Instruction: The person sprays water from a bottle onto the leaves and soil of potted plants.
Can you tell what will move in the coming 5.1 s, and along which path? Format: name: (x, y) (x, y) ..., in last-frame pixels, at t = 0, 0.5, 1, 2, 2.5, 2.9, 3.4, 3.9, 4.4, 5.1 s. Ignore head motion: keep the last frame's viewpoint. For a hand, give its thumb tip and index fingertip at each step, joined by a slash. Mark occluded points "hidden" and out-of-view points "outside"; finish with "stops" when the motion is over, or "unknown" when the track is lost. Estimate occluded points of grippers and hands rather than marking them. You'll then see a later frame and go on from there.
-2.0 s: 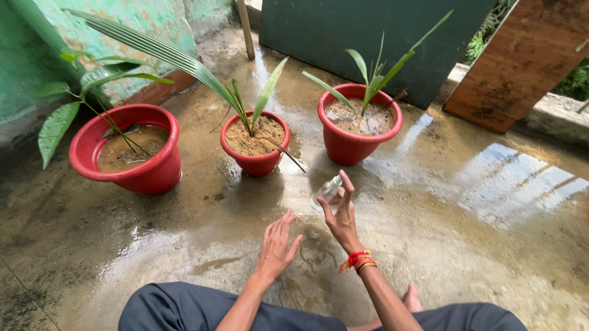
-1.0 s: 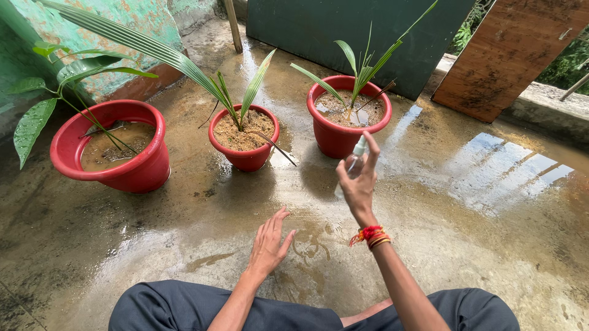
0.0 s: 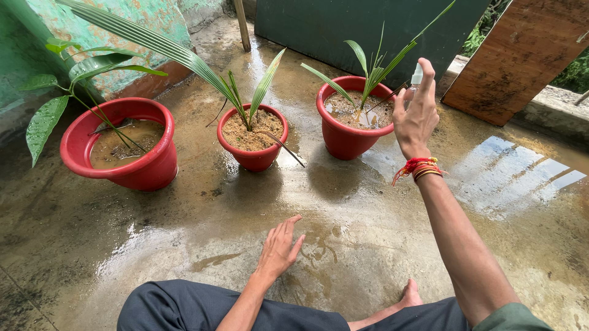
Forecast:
small clear spray bottle: (410, 94) (411, 88) (392, 96) (381, 108) (380, 102) (378, 106) (368, 108) (364, 112) (369, 110) (379, 99)
left hand: (302, 237)/(297, 215) (303, 237)/(298, 216) (319, 209)/(311, 187) (375, 113)/(369, 100) (374, 109)/(368, 98) (374, 112)/(365, 98) (365, 115)/(356, 119) (361, 119)/(350, 113) (366, 116)/(351, 113) (378, 108)/(367, 111)
right hand: (406, 89)/(427, 60) (410, 82)/(425, 58) (381, 85)/(405, 60) (371, 100)/(394, 79) (371, 97)/(394, 74) (369, 96)/(389, 77) (356, 101)/(375, 78) (353, 106)/(372, 82) (358, 104)/(380, 81) (368, 89)/(389, 66)

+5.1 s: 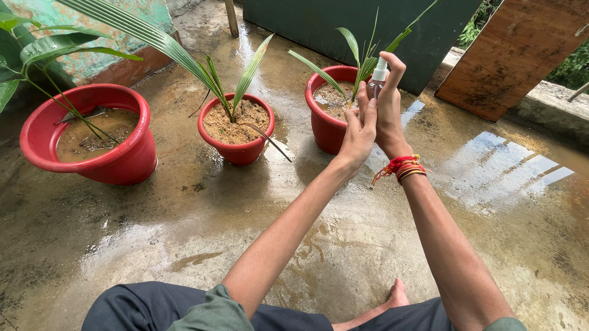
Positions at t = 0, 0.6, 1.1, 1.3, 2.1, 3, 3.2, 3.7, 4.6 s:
small clear spray bottle: (374, 92) (340, 113) (258, 117) (243, 116) (237, 109) (235, 111) (240, 117) (249, 129) (256, 117)
left hand: (372, 102)/(361, 104) (347, 122)/(337, 127) (262, 128)/(268, 136) (246, 127)/(258, 135) (238, 121)/(245, 125) (236, 124)/(236, 128) (240, 126)/(238, 128) (248, 134)/(259, 133) (255, 127)/(259, 135)
right hand: (362, 81)/(384, 57) (327, 109)/(342, 77) (245, 121)/(247, 82) (231, 119)/(229, 81) (226, 109)/(226, 72) (226, 112)/(230, 79) (232, 116)/(235, 87) (242, 128)/(242, 102) (245, 112)/(254, 87)

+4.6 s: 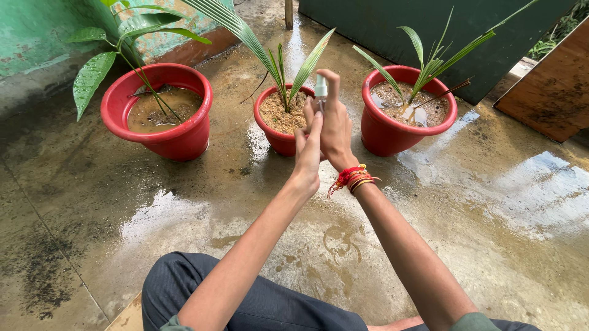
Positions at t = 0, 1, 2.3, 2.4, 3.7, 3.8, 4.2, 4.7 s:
small clear spray bottle: (318, 107) (316, 103) (296, 112) (286, 112) (123, 82) (121, 78) (136, 79) (130, 82)
left hand: (317, 116)/(315, 125) (316, 110)/(314, 117) (299, 118)/(296, 127) (287, 120)/(286, 131) (119, 90)/(143, 95) (116, 88)/(131, 92) (134, 91)/(152, 102) (130, 93)/(152, 105)
right hand: (309, 101)/(324, 76) (305, 94)/(321, 71) (285, 110)/(293, 80) (274, 113)/(283, 77) (110, 82)/(95, 34) (114, 80)/(94, 28) (130, 78)/(121, 37) (119, 91)/(105, 40)

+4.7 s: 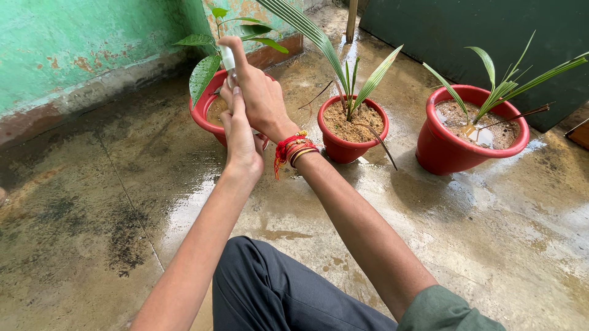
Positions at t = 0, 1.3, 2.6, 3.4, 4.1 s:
small clear spray bottle: (235, 81) (251, 91) (237, 57) (247, 60) (239, 76)
left hand: (235, 90)/(244, 102) (249, 99)/(260, 109) (234, 63)/(248, 62) (245, 64)/(260, 67) (239, 80)/(251, 80)
right hand: (224, 88)/(226, 44) (240, 100)/(242, 53) (231, 62)/(234, 16) (241, 63)/(244, 20) (235, 85)/(225, 40)

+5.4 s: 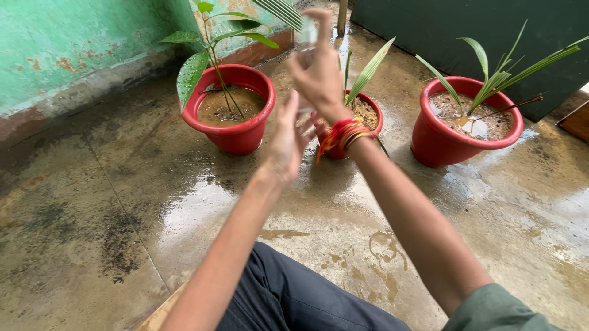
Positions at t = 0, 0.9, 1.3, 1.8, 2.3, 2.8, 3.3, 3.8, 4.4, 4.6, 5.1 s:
small clear spray bottle: (309, 59) (339, 61) (341, 58) (347, 59) (346, 63) (366, 77) (378, 93) (373, 113) (373, 122) (370, 125) (364, 129)
left hand: (297, 91)/(309, 94) (339, 115)/(339, 97) (337, 117)/(338, 99) (346, 121)/(342, 101) (347, 136)/(339, 106) (358, 145)/(359, 116) (371, 155)/(365, 131) (365, 171)/(364, 144) (380, 199)/(366, 173) (372, 206)/(361, 181) (370, 181)/(356, 154)
right hand: (297, 55)/(309, 16) (331, 56)/(337, 17) (332, 52)/(356, 4) (334, 48)/(349, 15) (335, 49)/(347, 21) (358, 66)/(375, 44) (371, 76)/(387, 54) (360, 98)/(379, 77) (367, 115)/(382, 90) (363, 116)/(378, 93) (349, 120)/(375, 95)

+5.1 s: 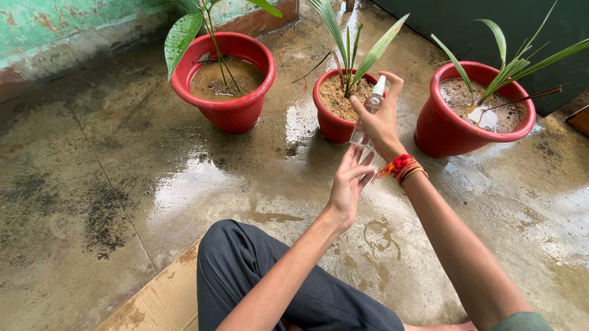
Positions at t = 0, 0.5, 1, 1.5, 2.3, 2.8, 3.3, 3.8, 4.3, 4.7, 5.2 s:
small clear spray bottle: (368, 112) (389, 82) (376, 64) (382, 55) (371, 68) (457, 67) (568, 72) (577, 77) (565, 93) (580, 90) (576, 85)
left hand: (371, 168)/(358, 139) (374, 182)/(373, 160) (374, 89)/(355, 86) (408, 59)/(375, 42) (399, 79)/(363, 60) (483, 91)/(447, 59) (584, 106)/(556, 100) outside/(568, 105) (581, 107)/(549, 94) (556, 90)/(569, 97) (579, 98)/(560, 89)
right hand: (353, 101)/(383, 76) (387, 70)/(402, 47) (374, 58)/(385, 28) (376, 47)/(394, 17) (363, 62)/(376, 30) (450, 59)/(473, 32) (563, 65)/outside (574, 71)/outside outside/(570, 83) outside/(567, 85) outside/(575, 77)

